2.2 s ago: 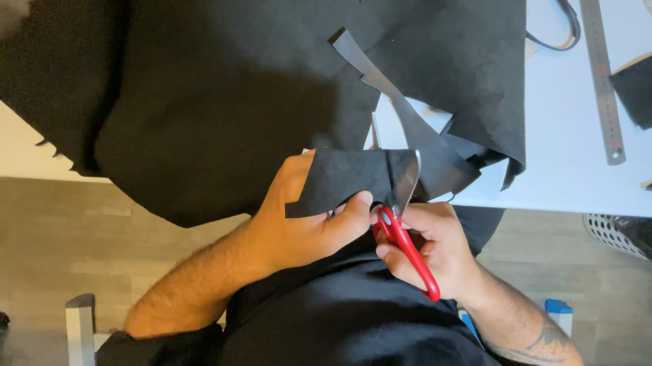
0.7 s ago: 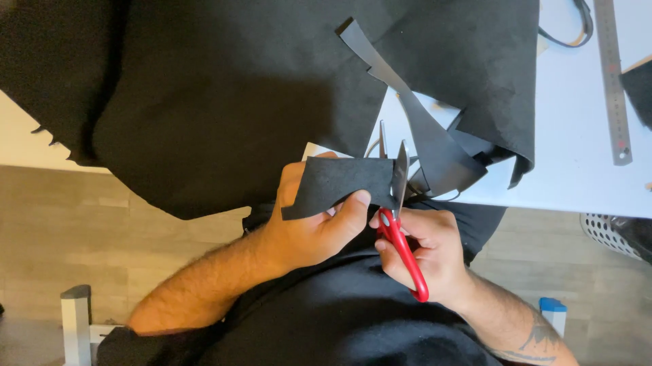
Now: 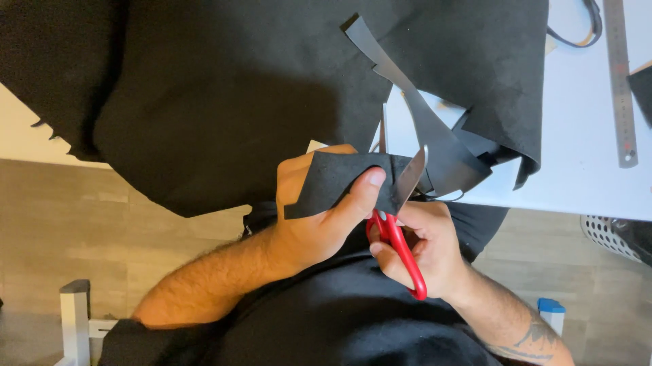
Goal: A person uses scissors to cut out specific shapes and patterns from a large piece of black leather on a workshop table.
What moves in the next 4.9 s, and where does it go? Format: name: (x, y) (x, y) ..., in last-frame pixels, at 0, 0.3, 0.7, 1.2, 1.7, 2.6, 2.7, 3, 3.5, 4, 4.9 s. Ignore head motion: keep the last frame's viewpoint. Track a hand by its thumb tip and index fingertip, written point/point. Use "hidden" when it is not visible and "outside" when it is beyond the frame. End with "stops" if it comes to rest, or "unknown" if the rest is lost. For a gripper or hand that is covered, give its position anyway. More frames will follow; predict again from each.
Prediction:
red-handled scissors: (385, 218) (386, 217) (384, 218) (390, 217) (405, 199) (503, 231) (531, 224) outside hidden hidden outside
small black leather piece: (342, 179) (341, 181) (340, 183) (341, 184) (336, 181) (429, 255) (446, 245) outside hidden hidden hidden
large black leather sheet: (263, 79) (263, 79) (263, 79) (263, 79) (263, 79) (263, 79) (263, 79) (263, 79) (263, 79) (251, 60) (251, 58)
left hand: (369, 168)/(365, 182) (369, 173)/(362, 187) (371, 173)/(354, 199) (372, 176)/(358, 198) (366, 176)/(363, 181) (400, 233)/(410, 216) (396, 221)/(397, 211) (385, 222)/(380, 220) (346, 231)/(338, 233) (162, 202)/(146, 185) (256, 183)/(244, 160)
right hand: (376, 240)/(385, 246) (377, 236)/(387, 242) (375, 235)/(373, 235) (380, 236)/(382, 239) (386, 220)/(401, 234) (454, 251)/(462, 215) (471, 243)/(481, 207) outside unknown

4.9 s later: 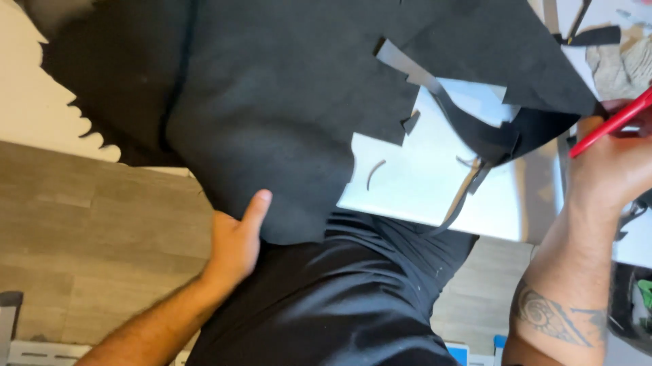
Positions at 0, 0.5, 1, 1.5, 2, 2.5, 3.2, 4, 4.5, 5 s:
red-handled scissors: (624, 117) outside (571, 137) (550, 130) (544, 114) (587, 155) (497, 237) (459, 252) (449, 238) (448, 248)
large black leather sheet: (285, 86) (310, 73) (315, 34) (266, 37) (217, 43) (222, 40) (259, 45) (286, 64) (270, 77) (280, 69)
left hand: (262, 196)/(250, 174) (337, 309)/(314, 300) (451, 97)/(490, 17) (385, 111)/(404, 56) (330, 127)/(344, 72) (338, 130)/(341, 70) (416, 165)/(406, 149) (408, 187)/(401, 185) (420, 221)/(424, 209) (461, 178)/(417, 198)
right hand: (597, 126)/(621, 100) (612, 158)/(647, 149) (530, 153)/(572, 137) (510, 156)/(567, 130) (522, 141)/(565, 109) (594, 175)/(617, 144) (478, 266)/(477, 246) (452, 283)/(444, 275) (433, 264)/(433, 247) (435, 276)/(431, 258)

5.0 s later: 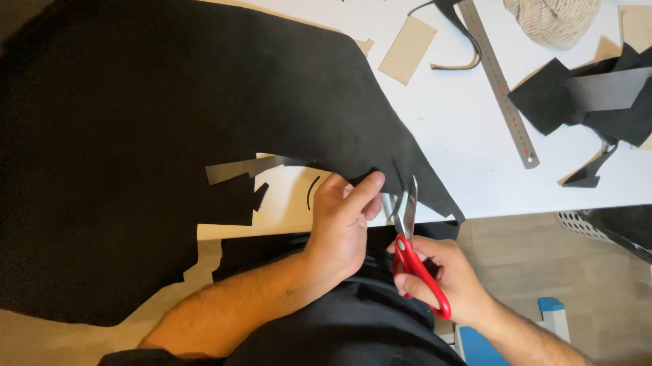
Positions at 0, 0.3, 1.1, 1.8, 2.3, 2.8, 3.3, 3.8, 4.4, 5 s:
red-handled scissors: (403, 245) (391, 247) (376, 245) (370, 258) (366, 263) (363, 250) (370, 249) (371, 253) (375, 259) (360, 250)
large black leather sheet: (158, 127) (167, 123) (178, 135) (148, 157) (161, 163) (179, 172) (181, 183) (180, 188) stops
left hand: (381, 177)/(345, 208) (349, 208)/(345, 208) (335, 217)/(329, 233) (296, 252)/(245, 217) (321, 230)/(285, 176) (319, 232)/(289, 181) (317, 234)/(291, 185) (312, 237)/(288, 187) (305, 238)/(268, 183) (295, 232)/(251, 179)
right hand: (395, 278)/(389, 259) (382, 280)/(373, 261) (372, 269)/(368, 266) (364, 282)/(362, 275) (363, 293)/(356, 276) (365, 286)/(355, 268) (373, 282)/(366, 265) (374, 279)/(366, 261) (378, 280)/(368, 267) (368, 281)/(357, 266)

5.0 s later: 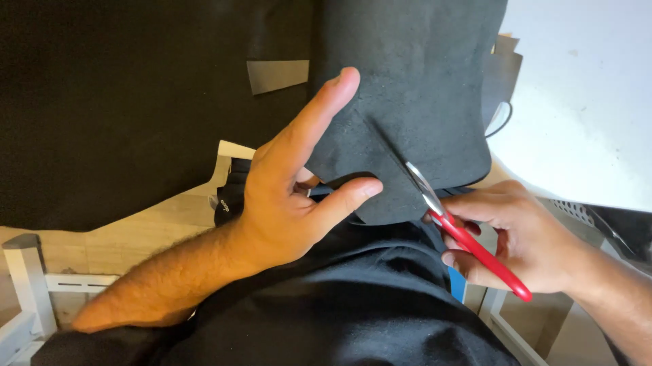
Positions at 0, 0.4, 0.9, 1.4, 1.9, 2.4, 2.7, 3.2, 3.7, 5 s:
red-handled scissors: (440, 215) (437, 214) (435, 217) (429, 213) (427, 212) (424, 212) (419, 207) (414, 203) (413, 205) (408, 191)
large black leather sheet: (199, 69) (198, 73) (197, 74) (192, 72) (193, 74) (195, 74) (188, 72) (186, 71) (187, 70) (184, 75)
left hand: (378, 180)/(341, 84) (377, 182)/(338, 86) (375, 181)/(333, 92) (370, 191)/(309, 88) (368, 191)/(308, 88) (366, 193)/(307, 87) (368, 198)/(287, 84) (364, 198)/(292, 85) (366, 200)/(298, 89) (370, 199)/(307, 83)
right hand: (442, 256)/(432, 234) (436, 248)/(424, 224) (433, 243)/(423, 228) (426, 252)/(431, 239) (420, 245)/(428, 237) (416, 241)/(401, 219) (412, 245)/(401, 226) (406, 236)/(412, 231) (409, 235)/(397, 222) (397, 232)/(407, 225)

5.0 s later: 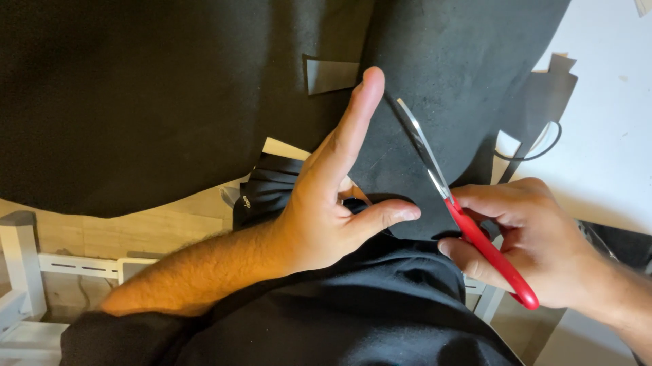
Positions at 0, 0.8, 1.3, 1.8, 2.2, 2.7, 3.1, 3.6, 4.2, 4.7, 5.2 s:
red-handled scissors: (451, 204) (448, 203) (445, 202) (448, 205) (449, 207) (479, 223) (557, 255) (600, 269) (496, 270) (488, 250) (489, 247)
large black leather sheet: (244, 69) (242, 68) (244, 70) (243, 70) (245, 71) outside outside outside outside outside outside
left hand: (416, 210)/(370, 88) (416, 221)/(359, 94) (417, 224)/(358, 99) (419, 228)/(337, 102) (416, 231)/(340, 107) (420, 177)/(392, 54) (507, 164)/(492, 30) (631, 111)/(635, 2) (508, 167)/(637, 38) (495, 94)/(545, 56) (516, 91)/(519, 79)
right hand: (438, 245)/(447, 239) (439, 247)/(470, 250) (437, 244)/(450, 243) (450, 240)/(439, 233) (457, 238)/(455, 240) (474, 261)/(492, 265) (524, 284)/(521, 255) (553, 286)/(555, 248) (483, 304)/(473, 282) (479, 286)/(472, 279) (478, 280)/(466, 273)

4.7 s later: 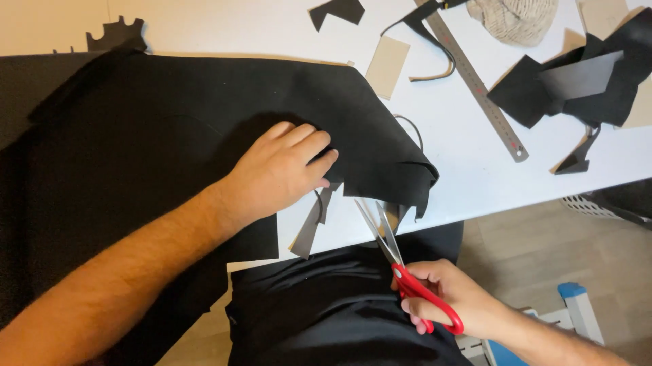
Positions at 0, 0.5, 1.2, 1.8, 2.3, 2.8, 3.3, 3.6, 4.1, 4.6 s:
red-handled scissors: (399, 272) (398, 270) (411, 279) (379, 257) (378, 256) (379, 264) (379, 251) (378, 248) (377, 249) (377, 240)
large black leather sheet: (158, 168) (165, 170) (187, 167) (240, 168) stops
left hand: (326, 178)/(329, 153) (328, 174)/(327, 168) (345, 173)/(338, 196) (376, 205)/(368, 208) (374, 208)/(366, 209) (384, 212)/(376, 209) (374, 237)/(368, 231) (369, 234)/(361, 231) (371, 220)/(369, 216) (369, 216)/(370, 208)
right hand: (406, 304)/(399, 301) (400, 300)/(393, 298) (414, 312)/(402, 308) (371, 284)/(363, 291) (370, 276)/(366, 294) (372, 287)/(365, 292) (369, 280)/(372, 291) (371, 274)/(371, 293) (369, 273)/(364, 282) (368, 270)/(364, 280)

